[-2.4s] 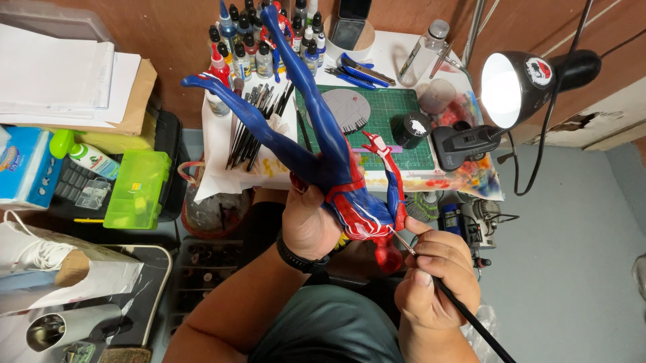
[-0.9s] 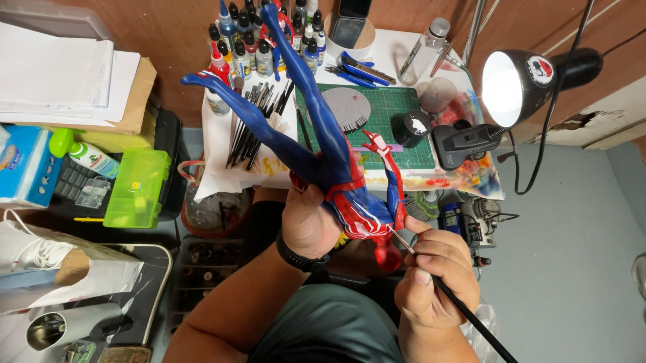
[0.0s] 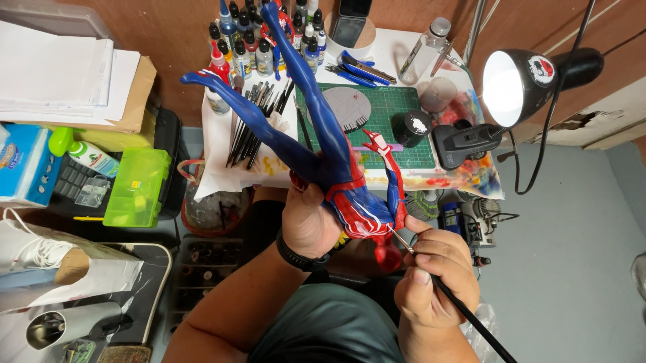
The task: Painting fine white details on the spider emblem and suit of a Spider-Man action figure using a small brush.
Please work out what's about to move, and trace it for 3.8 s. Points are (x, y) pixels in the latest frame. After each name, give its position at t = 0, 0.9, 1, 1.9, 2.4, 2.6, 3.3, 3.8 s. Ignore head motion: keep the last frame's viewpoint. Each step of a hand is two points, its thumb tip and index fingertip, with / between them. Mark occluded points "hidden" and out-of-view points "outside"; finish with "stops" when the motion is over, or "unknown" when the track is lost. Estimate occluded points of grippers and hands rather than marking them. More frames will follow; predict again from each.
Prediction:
long black paintbrush: (459, 304) (476, 296) (480, 296) (472, 300) stops
right hand: (423, 269)/(421, 263) (434, 264)/(433, 256) (437, 263)/(434, 255) (427, 261)/(422, 252) stops

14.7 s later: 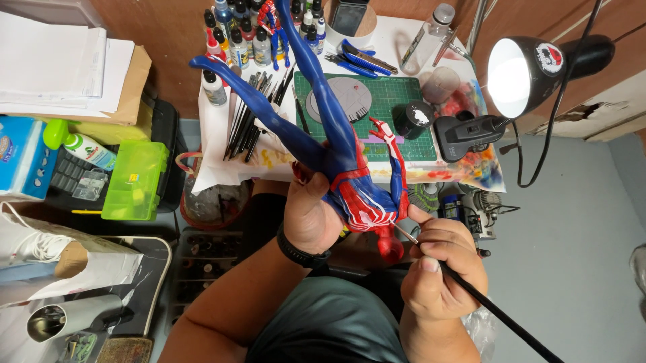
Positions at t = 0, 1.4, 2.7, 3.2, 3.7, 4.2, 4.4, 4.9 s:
long black paintbrush: (477, 295) (481, 295) (485, 272) (484, 268) (479, 269) stops
left hand: (325, 176)/(339, 142) (326, 176)/(342, 140) (330, 160)/(344, 132) stops
right hand: (431, 256)/(426, 249) (433, 255)/(427, 249) (437, 238)/(433, 234) (433, 236)/(430, 231) (428, 236)/(422, 235) stops

